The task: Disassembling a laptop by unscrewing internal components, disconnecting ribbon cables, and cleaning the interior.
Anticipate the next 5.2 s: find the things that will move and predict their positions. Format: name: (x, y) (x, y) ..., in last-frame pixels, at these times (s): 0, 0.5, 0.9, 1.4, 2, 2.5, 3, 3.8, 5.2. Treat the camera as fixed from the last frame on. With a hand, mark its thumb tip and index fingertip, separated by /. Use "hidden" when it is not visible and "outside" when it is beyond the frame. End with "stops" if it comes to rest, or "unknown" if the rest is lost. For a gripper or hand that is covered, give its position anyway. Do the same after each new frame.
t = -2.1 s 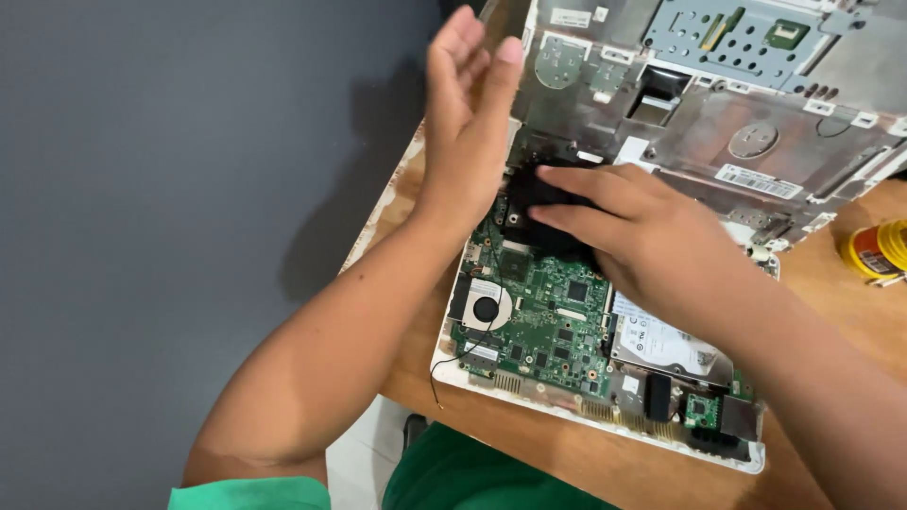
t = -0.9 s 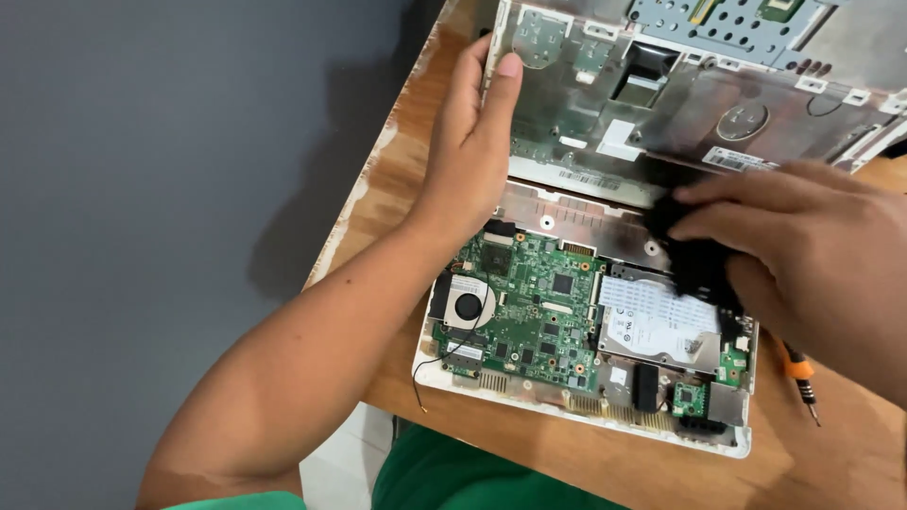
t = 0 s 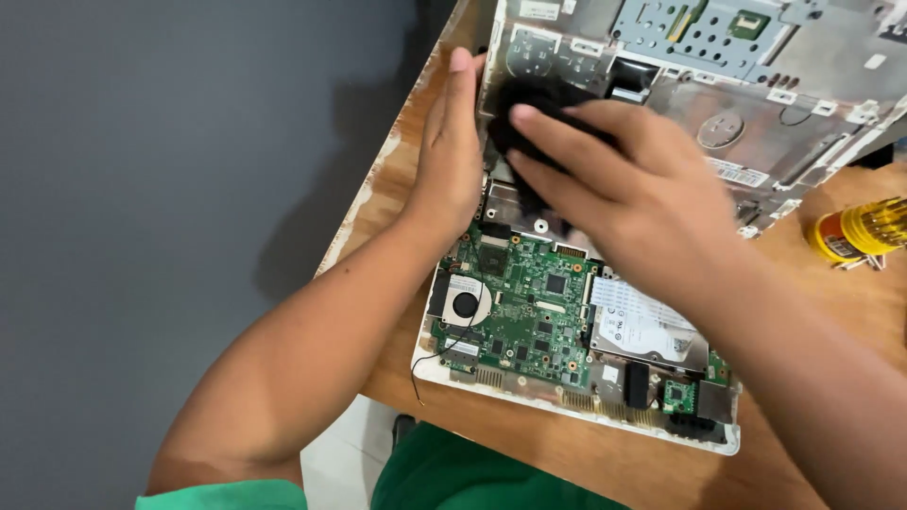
black cleaning cloth: (541, 142) (646, 137) (601, 175) (659, 153) (609, 196) (606, 197) (604, 198) (608, 198) (748, 178)
left hand: (460, 58)/(499, 56) (513, 76)/(516, 59) (518, 80)/(512, 57) stops
right hand: (561, 170)/(523, 155) (679, 162)/(630, 147) (647, 200)/(601, 198) (715, 196)/(658, 158) (657, 183)/(622, 88) (656, 191)/(625, 94) (658, 185)/(626, 90) (658, 189)/(627, 90) (746, 216)/(716, 178)

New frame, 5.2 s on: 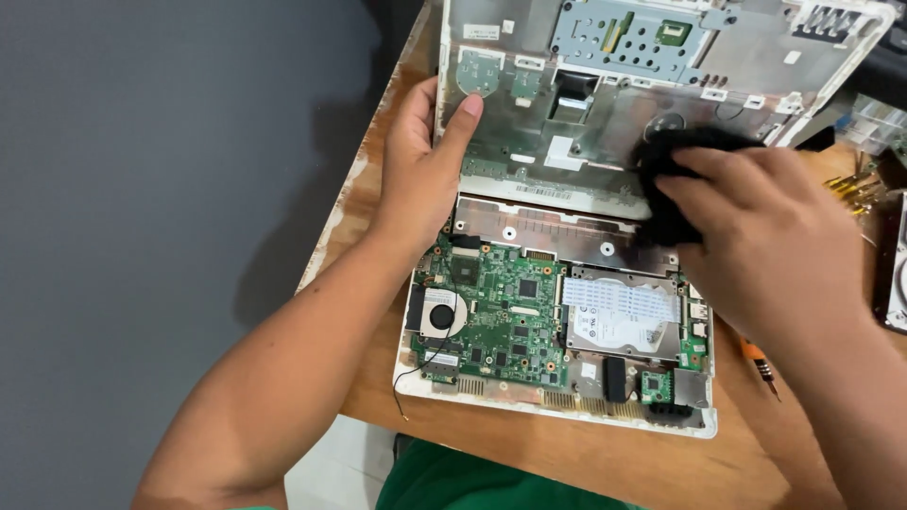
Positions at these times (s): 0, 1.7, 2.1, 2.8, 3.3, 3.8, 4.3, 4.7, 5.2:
black cleaning cloth: (683, 181) outside (828, 306) outside stops
small clear plastic piece: hidden hidden hidden hidden (813, 130) (820, 101) (816, 38) stops
right hand: (701, 211)/(669, 178) outside/(897, 184) (778, 345)/(771, 274) (695, 277)/(689, 279) (805, 146)/(836, 109) (838, 99)/(871, 85) (824, 39)/(849, 26) (846, 35)/(856, 22) (850, 41)/(848, 27)

